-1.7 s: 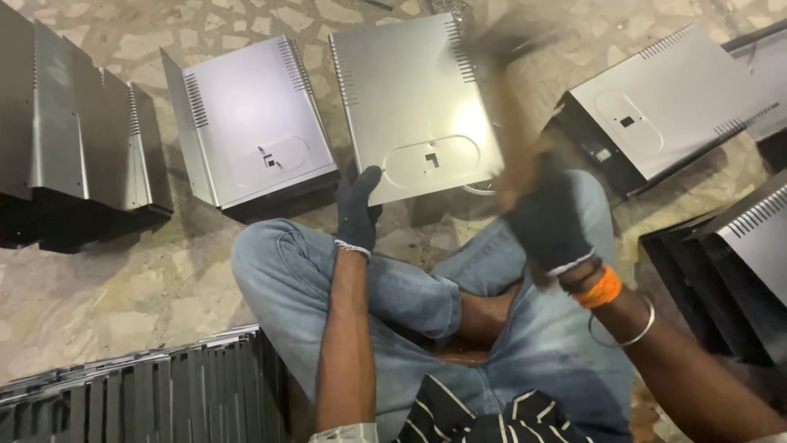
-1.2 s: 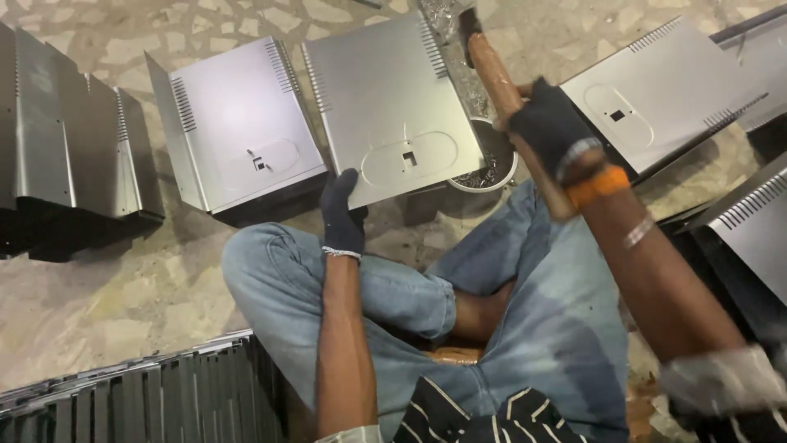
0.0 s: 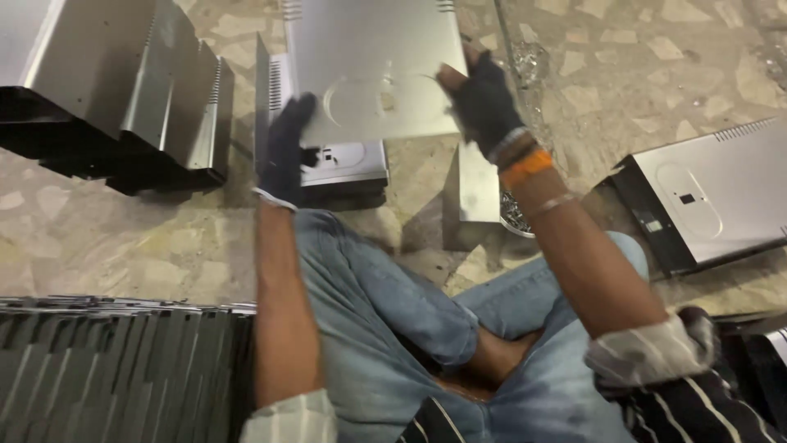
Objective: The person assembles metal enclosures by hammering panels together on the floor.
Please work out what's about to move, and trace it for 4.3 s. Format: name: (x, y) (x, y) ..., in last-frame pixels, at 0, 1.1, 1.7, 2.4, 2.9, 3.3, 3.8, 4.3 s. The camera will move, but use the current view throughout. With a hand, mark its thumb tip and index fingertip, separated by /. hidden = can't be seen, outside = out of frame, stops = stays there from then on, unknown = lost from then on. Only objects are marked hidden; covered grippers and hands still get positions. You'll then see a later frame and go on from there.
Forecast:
vented sheet metal cover: (375, 55) (322, 94) (322, 87) stops
left hand: (300, 106)/(313, 99) (273, 132)/(262, 127) (481, 143)/(482, 125) (533, 174)/(542, 146) (530, 172)/(539, 150) (496, 170)/(488, 142) (488, 216)/(443, 168) (488, 219)/(444, 171)
right hand: (442, 67)/(445, 55) (380, 122)/(380, 116) (490, 142)/(494, 113) (522, 208)/(529, 193) (521, 194)/(528, 188) (554, 170)/(558, 170) (479, 198)/(478, 190) (481, 193)/(476, 175)

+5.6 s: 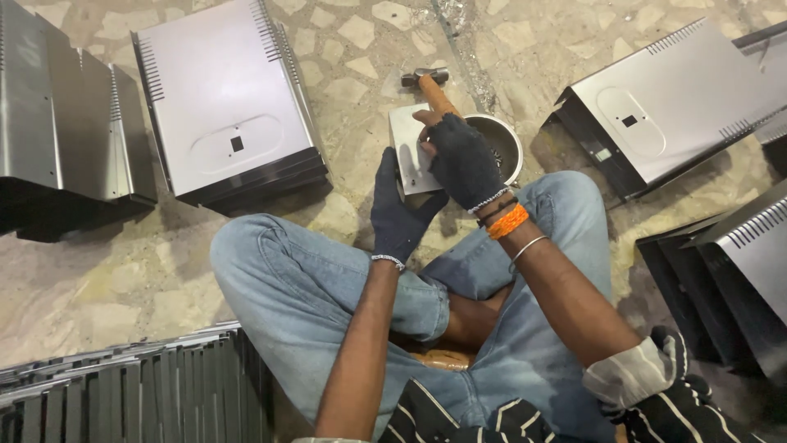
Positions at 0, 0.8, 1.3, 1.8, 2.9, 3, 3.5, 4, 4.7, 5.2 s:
vented sheet metal cover: (671, 98) (687, 99) (655, 105) (604, 67) (393, 91) (396, 92) (402, 99) (405, 99) (401, 97) (399, 93)
left hand: (446, 195)/(389, 152) (447, 175)/(461, 142) (608, 142)/(614, 137) (628, 148)/(626, 128) (341, 162)/(346, 155) (349, 159)/(353, 153) (360, 159)/(353, 128) (361, 156)/(352, 128) (358, 155)/(351, 136) (356, 154)/(350, 137)
right hand: (423, 146)/(418, 118) (600, 131)/(631, 99) (633, 172)/(634, 142) (674, 151)/(648, 143) (524, 137)/(493, 127) (514, 135)/(486, 123) (482, 159)/(489, 120) (482, 162)/(495, 120) (481, 157)/(493, 123) (479, 153)/(491, 121)

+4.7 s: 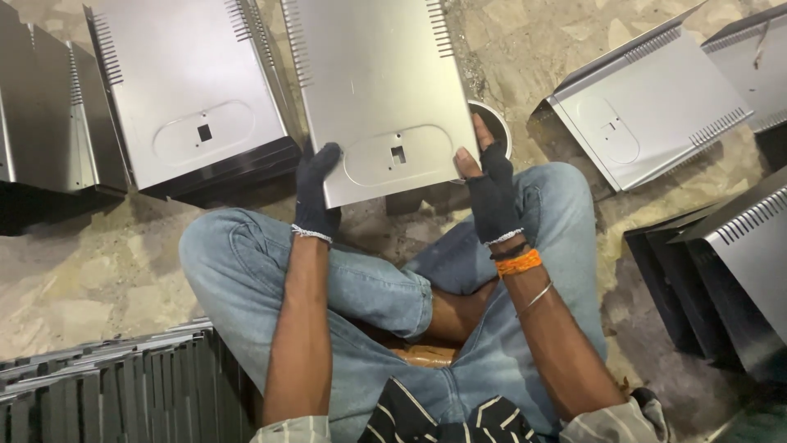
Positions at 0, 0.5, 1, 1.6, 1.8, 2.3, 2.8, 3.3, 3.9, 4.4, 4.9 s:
vented sheet metal cover: (379, 86) (376, 83) (373, 85) (383, 89) (372, 85) (314, 79) (325, 59) (314, 40) (326, 47) (362, 68) (385, 78)
left hand: (333, 149)/(326, 129) (330, 148)/(325, 130) (331, 149)/(328, 129) (334, 153)/(332, 128) (312, 159)/(320, 145) (292, 163)/(314, 158) (326, 171)/(341, 145) (299, 159)/(334, 150) (306, 151)/(333, 154) (306, 154)/(317, 148) (330, 142)/(333, 118)
right hand: (460, 153)/(473, 116) (458, 148)/(470, 113) (458, 146)/(469, 111) (465, 159)/(479, 122) (517, 139)/(510, 100) (398, 168)/(396, 159) (401, 167)/(405, 164) (399, 164)/(408, 162) (447, 134)/(451, 137) (532, 118)/(504, 90) (460, 151)/(478, 117)

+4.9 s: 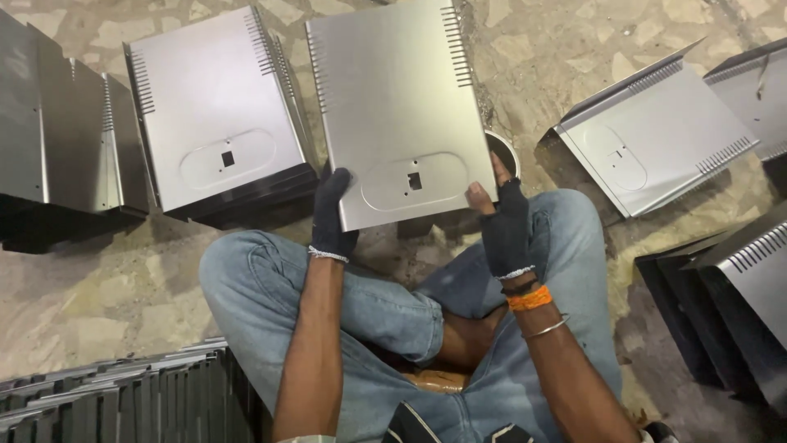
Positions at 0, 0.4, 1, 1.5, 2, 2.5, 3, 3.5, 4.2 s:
right hand: (473, 185)/(490, 152) (473, 187)/(490, 154) (474, 184)/(493, 151) (473, 179)/(491, 149) (477, 177)/(493, 150) (477, 176)/(494, 150) (480, 178)/(495, 151) (499, 147)/(501, 146) (520, 118)/(519, 118)

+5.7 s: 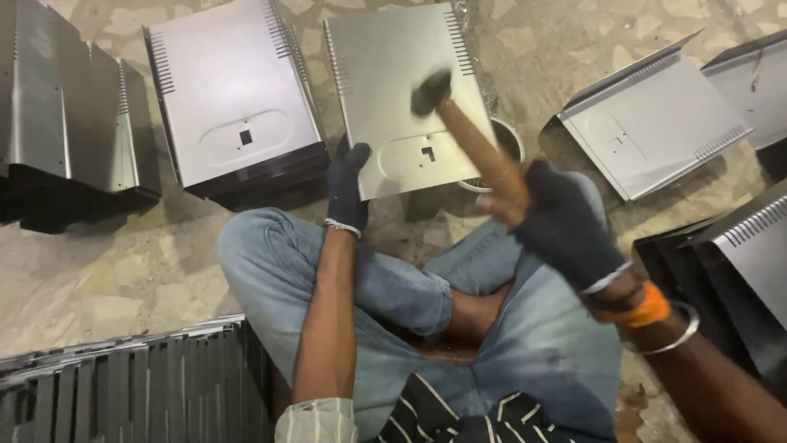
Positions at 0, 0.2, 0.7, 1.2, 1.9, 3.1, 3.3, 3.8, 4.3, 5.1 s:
vented sheet metal cover: (408, 98) (406, 102) (402, 103) (411, 97) (411, 110) (400, 109) (404, 111) (402, 108) (324, 48) (192, 95)
wooden-handled hammer: (482, 154) (672, 100) (533, 135) (474, 188) (674, 82) (527, 86) (483, 74) (478, 105) stops
left hand: (362, 150)/(360, 129) (360, 153)/(359, 132) (360, 152)/(357, 133) (363, 151)/(361, 130) (362, 159)/(357, 138) (358, 159)/(356, 140) (355, 166)/(358, 163) (349, 160)/(355, 154) (353, 137)/(356, 123) (256, 186)/(270, 165)
right hand: (482, 199)/(507, 183) (567, 169)/(584, 152) (519, 175)/(519, 175) (471, 229)/(495, 225) (538, 165)/(541, 149) (506, 107)/(506, 90) (487, 116)/(490, 101) (481, 111)/(479, 120) (391, 65)/(331, 45) (251, 180)/(217, 141)

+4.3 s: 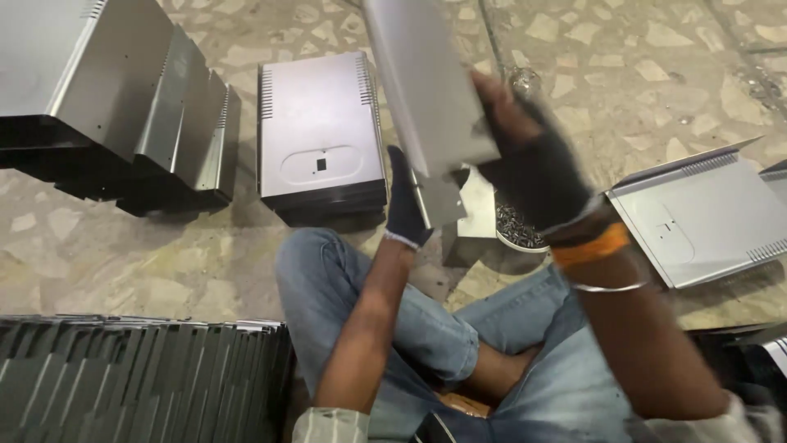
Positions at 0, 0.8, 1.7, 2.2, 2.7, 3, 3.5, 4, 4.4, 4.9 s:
vented sheet metal cover: (424, 92) (302, 112) (310, 121) (324, 111) stops
left hand: (424, 169)/(427, 158) (330, 195)/(345, 180) (327, 181)/(273, 190) (392, 194)/(368, 187) (444, 216)/(434, 206) (439, 215)/(432, 206) (440, 213)/(432, 204) (444, 204)/(437, 192) stops
right hand: (497, 114)/(446, 91) (333, 188)/(315, 151) (370, 167)/(376, 146) (490, 161)/(495, 160) (508, 223)/(518, 216) (508, 223)/(507, 221) (510, 220)/(510, 215) (497, 204)/(498, 197) (484, 215)/(477, 202) (476, 213)/(479, 184)

